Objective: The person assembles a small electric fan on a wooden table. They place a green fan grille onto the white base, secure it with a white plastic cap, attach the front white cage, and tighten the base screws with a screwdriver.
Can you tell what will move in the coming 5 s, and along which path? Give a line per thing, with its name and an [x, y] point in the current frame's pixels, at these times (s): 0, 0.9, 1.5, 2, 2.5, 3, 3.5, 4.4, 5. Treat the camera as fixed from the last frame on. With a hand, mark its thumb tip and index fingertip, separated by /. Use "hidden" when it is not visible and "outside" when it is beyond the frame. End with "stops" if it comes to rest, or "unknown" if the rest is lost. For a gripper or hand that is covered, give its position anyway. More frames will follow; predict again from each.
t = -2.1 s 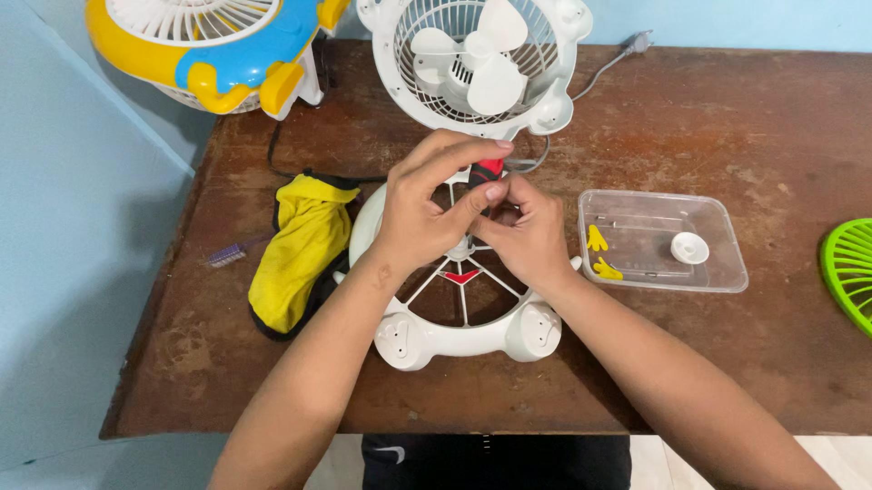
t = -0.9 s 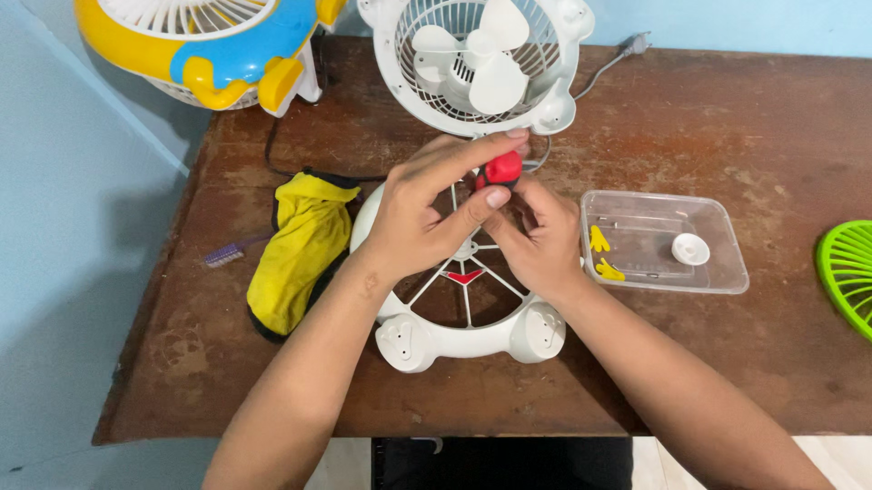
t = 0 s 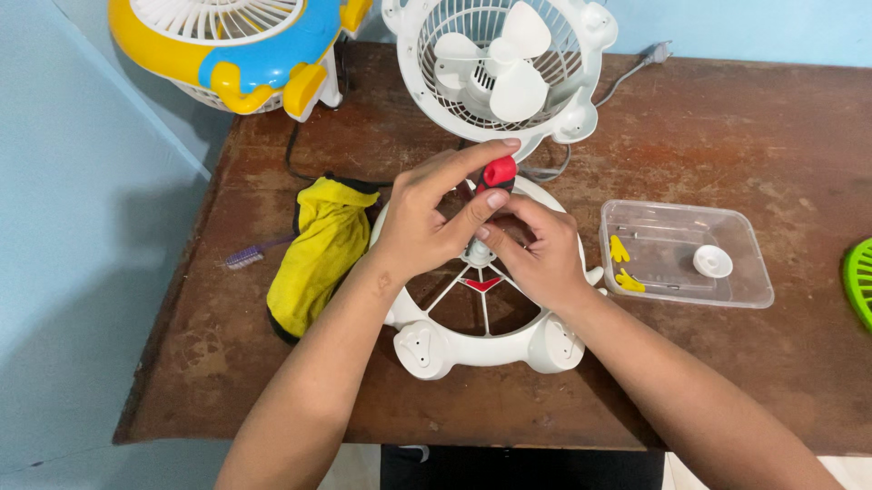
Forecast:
red and black screwdriver: [495, 184] [488, 190] [498, 201] [514, 194] [512, 195] [500, 200] [510, 207] [667, 241] [657, 243]
green fan grille: [860, 283] [860, 283] [860, 283] [860, 283] [860, 283] [860, 283] [860, 283] [860, 283] outside
left hand: [503, 196]/[507, 145] [503, 199]/[500, 155] [514, 210]/[521, 161] [512, 217]/[509, 149] [507, 213]/[511, 160] [504, 217]/[505, 158] [498, 201]/[488, 138] [639, 249]/[654, 220] outside
right hand: [481, 229]/[486, 205] [481, 232]/[493, 213] [483, 233]/[487, 209] [482, 233]/[487, 210] [491, 232]/[492, 216] [488, 238]/[492, 224] [514, 238]/[516, 209] [745, 257]/[736, 238] outside

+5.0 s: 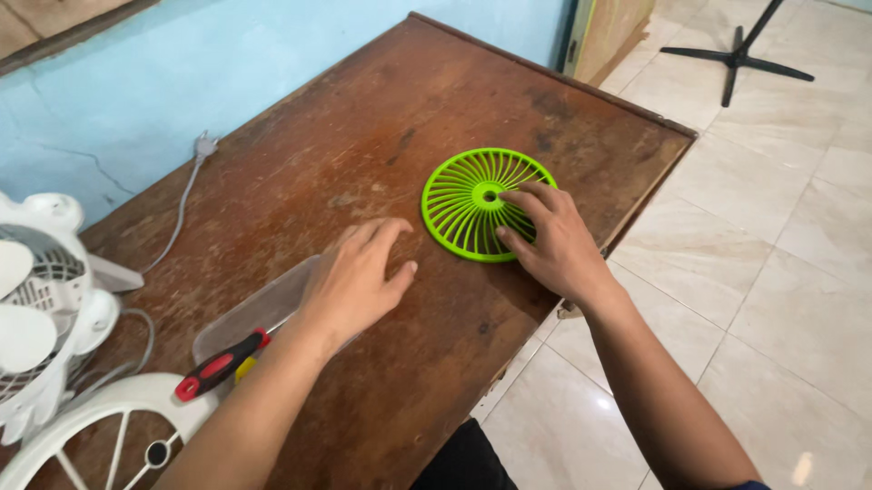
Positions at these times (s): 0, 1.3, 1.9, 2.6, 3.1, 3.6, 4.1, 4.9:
green fan grille: [489, 201] [250, 393] outside outside outside outside outside outside
left hand: [410, 267]/[403, 229] [266, 352]/[224, 313] outside outside outside outside outside outside
right hand: [502, 234]/[506, 196] [356, 277]/[371, 223] outside outside/[5, 463] outside/[64, 454] outside outside outside

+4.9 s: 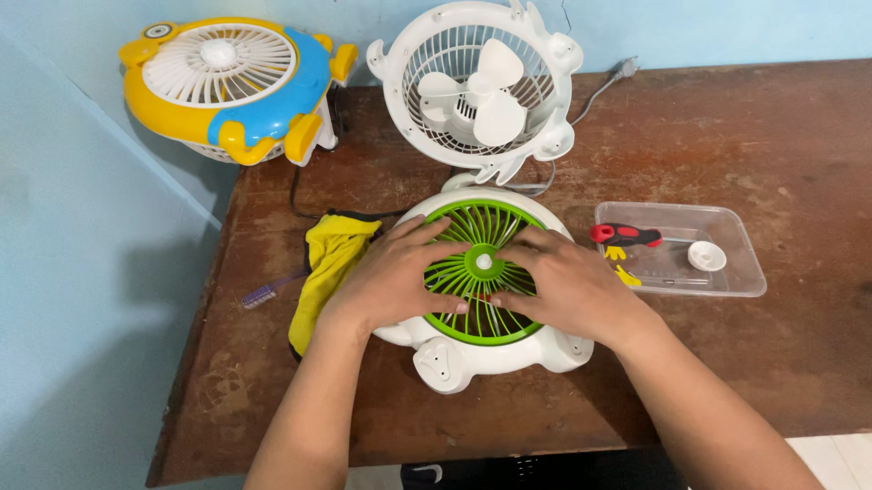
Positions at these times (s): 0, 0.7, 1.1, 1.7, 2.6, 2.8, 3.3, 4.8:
white plastic cap: [706, 256] [706, 256] [707, 257] [720, 232] [229, 236] [192, 265] [181, 268] [466, 211]
purple toothbrush: [270, 290] [270, 290] [270, 290] [270, 290] [270, 290] [270, 290] [251, 281] [509, 225]
left hand: [461, 313]/[469, 245] [558, 313]/[565, 302] [695, 280]/[699, 270] [745, 238]/[735, 203] [237, 249]/[224, 219] [193, 267]/[177, 243] [142, 284]/[155, 248] [451, 219]/[468, 193]
right hand: [498, 305]/[493, 257] [724, 264]/[716, 230] [716, 279]/[720, 241] [736, 253]/[778, 210] [459, 314]/[444, 291] [328, 313]/[312, 294] [278, 279]/[269, 266] [532, 228]/[538, 219]

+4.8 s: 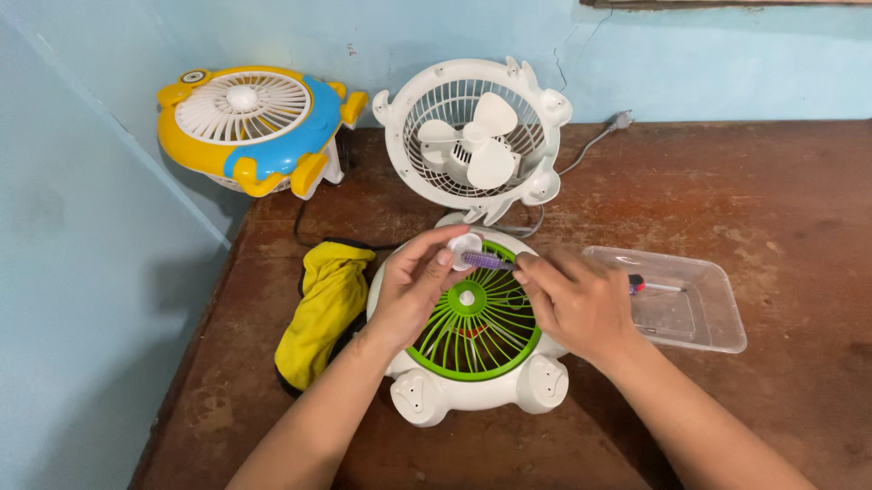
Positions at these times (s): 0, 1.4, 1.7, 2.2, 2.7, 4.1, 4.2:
purple toothbrush: [500, 264] [507, 256] [509, 251] [497, 264] [507, 249] [518, 247] [486, 270]
left hand: [447, 256]/[464, 233] [449, 255]/[454, 227] [447, 259]/[452, 233] [457, 260]/[463, 238] [439, 250]/[444, 224] [437, 247]/[458, 231] [445, 253]/[467, 240]

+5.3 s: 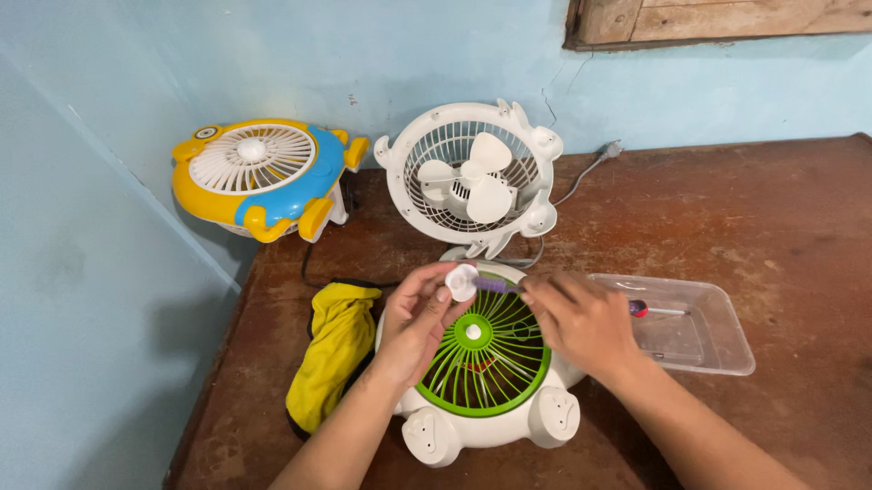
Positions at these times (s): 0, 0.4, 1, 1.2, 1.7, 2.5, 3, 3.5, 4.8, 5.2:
white plastic cap: [462, 282] [457, 282] [461, 279] [462, 279] [461, 283] [471, 287] [467, 299] [471, 290] [464, 283] [473, 288]
purple toothbrush: [508, 287] [526, 274] [495, 295] [493, 299] [491, 296] [503, 288] [491, 307] [511, 285] [505, 290] [510, 285]
left hand: [447, 292]/[455, 267] [443, 291]/[450, 267] [446, 291]/[451, 267] [446, 290]/[453, 265] [447, 294]/[455, 269] [457, 297]/[463, 272] [452, 294]/[470, 278] [464, 302]/[467, 278] [455, 294]/[458, 270] [462, 295]/[470, 272]
right hand: [527, 299]/[529, 285] [537, 288]/[537, 274] [515, 308]/[515, 295] [514, 310]/[516, 298] [509, 308]/[512, 295] [517, 306]/[520, 297] [516, 313]/[512, 300] [532, 298]/[530, 286] stops

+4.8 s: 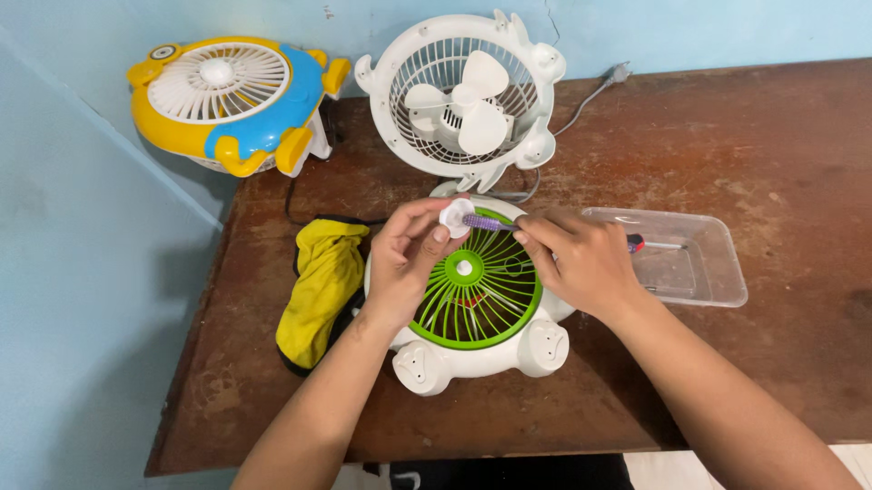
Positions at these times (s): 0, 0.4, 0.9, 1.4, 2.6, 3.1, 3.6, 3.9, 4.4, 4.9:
purple toothbrush: [500, 226] [506, 220] [501, 229] [519, 215] [492, 235] [507, 220] [500, 218] [498, 226] [521, 210] [510, 225]
left hand: [446, 230]/[449, 204] [454, 230]/[463, 206] [458, 233]/[465, 207] [444, 229]/[445, 202] [448, 229]/[449, 193] [458, 234]/[459, 201] [447, 224]/[459, 197] [440, 217]/[457, 194] [432, 219]/[447, 192] [452, 225]/[463, 199]
right hand: [520, 235]/[524, 227] [525, 232]/[530, 224] [521, 236]/[523, 224] [540, 221]/[540, 211] [507, 244]/[510, 233] [520, 229]/[525, 220] [520, 228]/[524, 217] [525, 233]/[527, 221] [536, 219]/[536, 211] [531, 226]/[533, 219]

